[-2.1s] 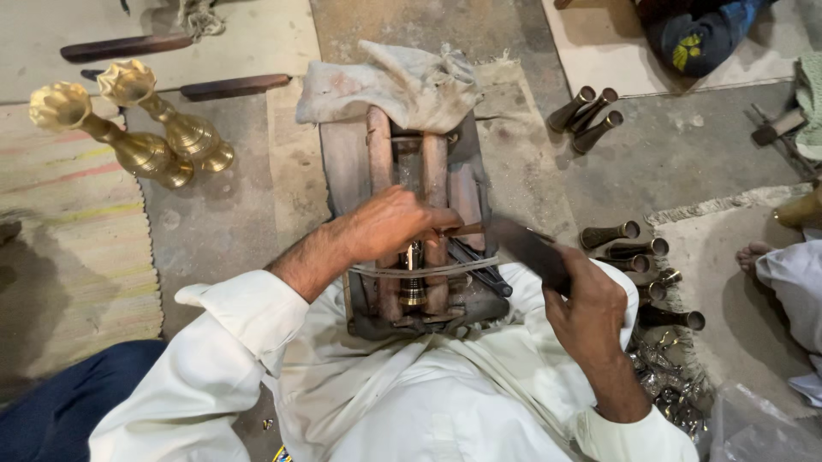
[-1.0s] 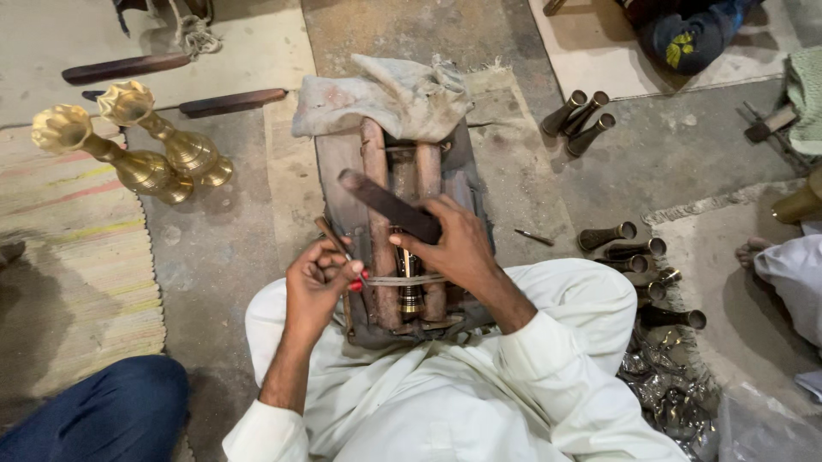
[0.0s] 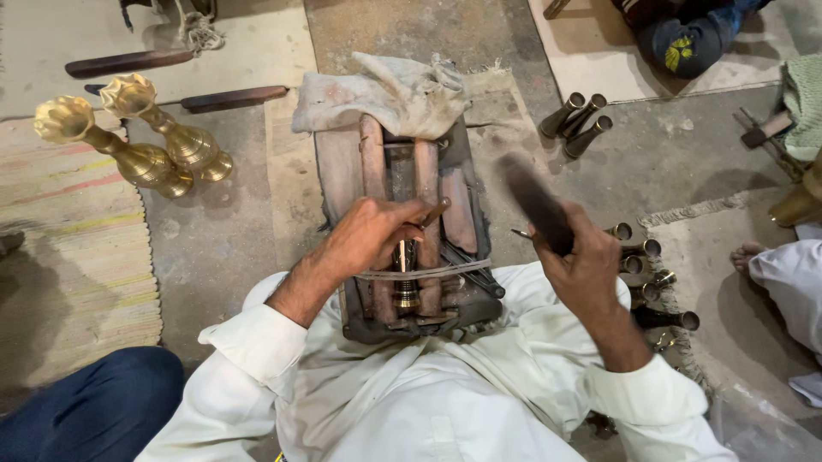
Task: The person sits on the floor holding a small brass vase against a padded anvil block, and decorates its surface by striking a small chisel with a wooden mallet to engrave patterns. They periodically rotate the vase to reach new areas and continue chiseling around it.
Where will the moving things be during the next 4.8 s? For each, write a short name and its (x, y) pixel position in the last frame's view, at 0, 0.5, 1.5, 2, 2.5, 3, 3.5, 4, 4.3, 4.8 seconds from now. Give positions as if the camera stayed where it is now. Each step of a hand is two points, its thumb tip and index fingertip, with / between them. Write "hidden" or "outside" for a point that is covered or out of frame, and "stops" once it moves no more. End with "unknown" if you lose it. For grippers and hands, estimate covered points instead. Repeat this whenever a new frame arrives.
dark wooden mallet stick: (545, 216) (533, 196) (520, 197) (540, 237) (545, 251) (546, 253) (536, 209) (486, 144) (468, 145) (505, 175)
small engraving chisel: (429, 217) (408, 216) (422, 216) (444, 224) (447, 233) (437, 233) (403, 229) (381, 220) (379, 218) (402, 219)
left hand: (415, 234)/(428, 208) (410, 233)/(404, 210) (423, 233)/(420, 208) (430, 241)/(444, 216) (429, 245)/(448, 223) (416, 244)/(436, 228) (391, 239)/(400, 217) (395, 232)/(387, 217) (397, 234)/(382, 227) (408, 236)/(402, 223)
right hand: (533, 240)/(542, 205) (527, 205)/(511, 171) (509, 217)/(519, 184) (552, 254)/(548, 217) (548, 264)/(560, 240) (551, 268)/(562, 242) (522, 210)/(510, 179) (464, 151)/(433, 135) (466, 155)/(441, 136) (504, 188)/(481, 151)

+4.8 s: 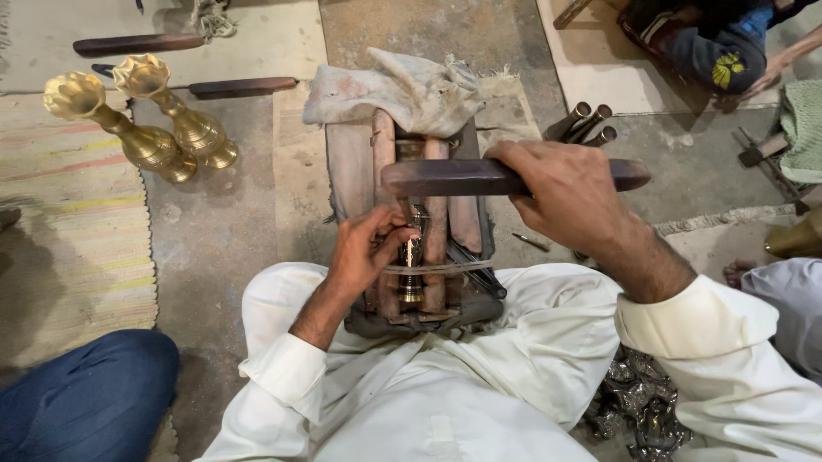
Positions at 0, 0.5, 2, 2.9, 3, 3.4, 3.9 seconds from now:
dark wooden mallet stick: (514, 177) (557, 194) (545, 231) (409, 218) (409, 220) (474, 210) (538, 213)
small engraving chisel: (407, 216) (427, 220) (427, 232) (343, 238) (343, 238) (395, 212) (418, 226)
left hand: (412, 233)/(406, 220) (419, 234)/(425, 207) (391, 251)/(425, 222) (362, 259)/(354, 235) (361, 261)/(353, 238) (403, 238)/(402, 214) (419, 239)/(418, 214)
right hand: (512, 190)/(492, 152) (561, 216)/(545, 178) (556, 242)/(549, 209) (396, 236)/(415, 200) (396, 237)/(410, 201) (449, 233)/(449, 215) (534, 223)/(525, 179)

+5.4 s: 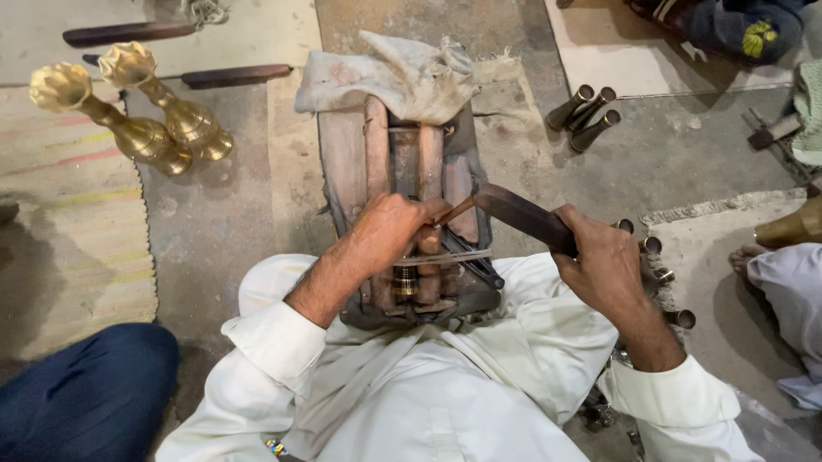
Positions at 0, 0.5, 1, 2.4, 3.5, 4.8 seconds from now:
dark wooden mallet stick: (546, 227) (583, 224) (548, 216) (480, 206) (537, 236) (539, 188)
small engraving chisel: (451, 216) (435, 211) (426, 214) (407, 216) (451, 226) (406, 227)
left hand: (427, 229)/(445, 212) (428, 230)/(433, 203) (421, 232)/(424, 207) (413, 237)/(402, 204) (434, 244)/(445, 221) (411, 241)/(402, 218)
right hand: (555, 245)/(557, 216) (549, 237)/(563, 218) (542, 227)/(538, 195) (473, 228)/(479, 201) (547, 255)/(548, 228) (518, 185)/(503, 167)

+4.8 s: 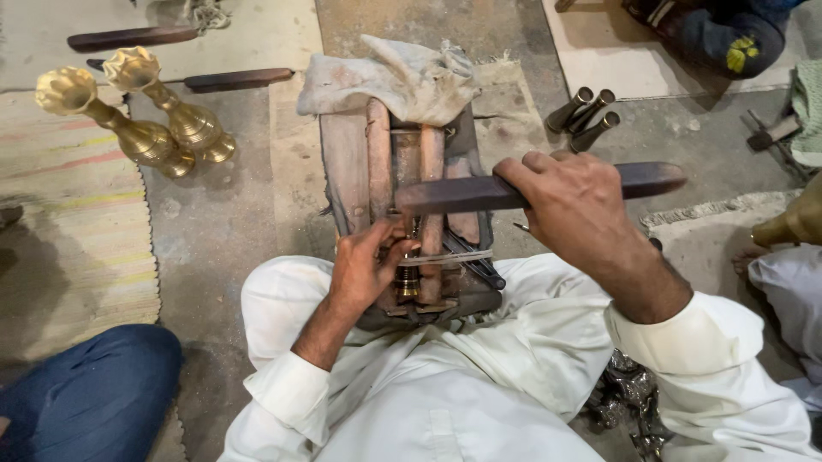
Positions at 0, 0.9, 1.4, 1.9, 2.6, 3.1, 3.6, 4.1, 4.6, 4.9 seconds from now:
dark wooden mallet stick: (539, 189) (535, 202) (545, 218) (551, 219) (529, 244) (528, 255) (472, 218) (414, 204) (489, 216) (495, 218)
small engraving chisel: (407, 228) (428, 236) (447, 220) (451, 222) (455, 228) (456, 232) (363, 240) (355, 250) (370, 233) (383, 232)
left hand: (413, 242)/(403, 219) (422, 246)/(424, 225) (433, 240)/(434, 225) (440, 245)/(439, 225) (436, 249)/(443, 227) (438, 254)/(445, 233) (375, 262)/(370, 240) (370, 277)/(365, 255) (389, 253)/(380, 229) (403, 243)/(389, 222)
right hand: (519, 186)/(504, 168) (539, 211)/(537, 182) (550, 232)/(547, 205) (536, 241)/(549, 227) (528, 260)/(540, 238) (523, 278)/(531, 249) (455, 243)/(464, 225) (387, 230)/(410, 192) (474, 229)/(471, 218) (484, 248)/(486, 220)

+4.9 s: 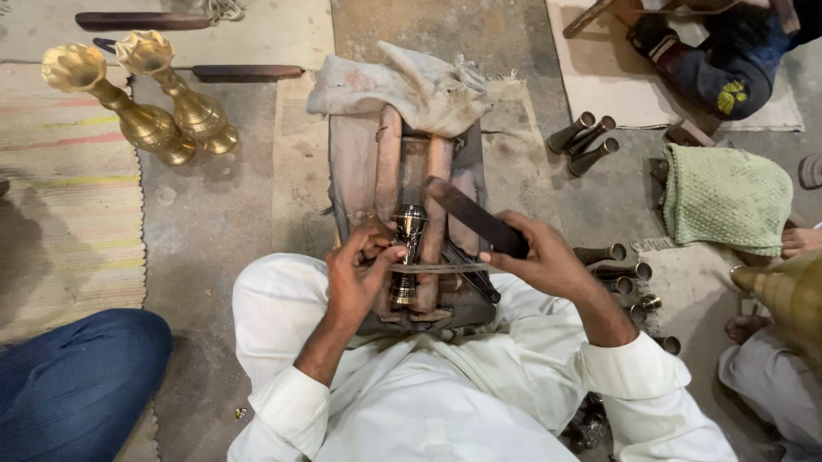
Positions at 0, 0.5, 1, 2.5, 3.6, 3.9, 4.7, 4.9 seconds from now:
dark wooden mallet stick: (495, 231) (503, 189) (489, 202) (533, 246) (427, 220) (422, 215) (425, 201) (465, 213)
small engraving chisel: (381, 236) (377, 236) (379, 248) (448, 237) (356, 270) (356, 267) (348, 264) (342, 260)
left hand: (401, 249)/(389, 227) (402, 247)/(383, 239) (408, 250)/(390, 247) (428, 251)/(437, 237) (363, 294)/(356, 271) (364, 290)/(357, 270) (359, 290)/(354, 269) (354, 282)/(347, 262)
right hand: (482, 260)/(485, 233) (483, 193)/(457, 169) (495, 209)/(480, 176) (541, 264)/(542, 235) (397, 237)/(423, 206) (386, 236)/(422, 207) (400, 226)/(423, 202) (444, 234)/(456, 231)

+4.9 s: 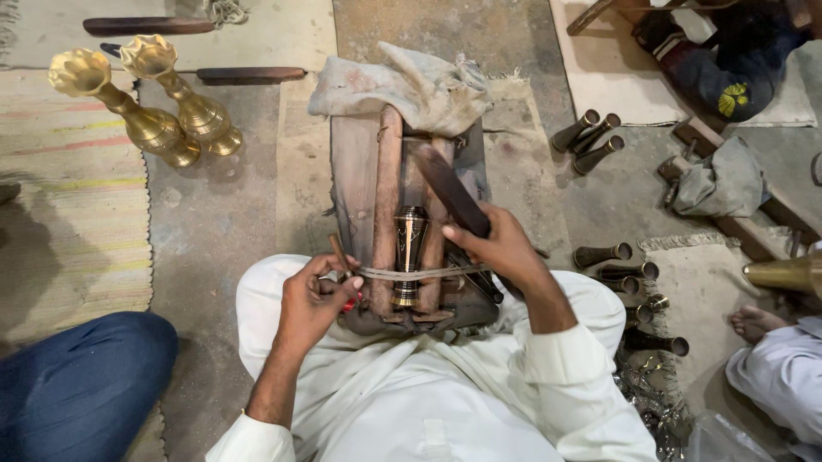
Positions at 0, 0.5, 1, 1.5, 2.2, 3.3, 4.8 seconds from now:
dark wooden mallet stick: (467, 213) (514, 280) (507, 222) (523, 208) (528, 240) (550, 221) (540, 212)
small engraving chisel: (344, 261) (382, 234) (395, 240) (418, 237) (438, 226) (438, 234) (415, 242)
left hand: (357, 282)/(350, 262) (394, 256)/(387, 235) (406, 252)/(389, 239) (413, 252)/(417, 229) (425, 252)/(430, 231) (424, 251)/(429, 232) (420, 248)/(409, 236)
right hand: (446, 234)/(459, 231) (503, 282)/(488, 263) (494, 248)/(502, 209) (527, 229)/(512, 187) (519, 261)/(524, 233) (554, 244)/(549, 209) (529, 219)/(515, 188)

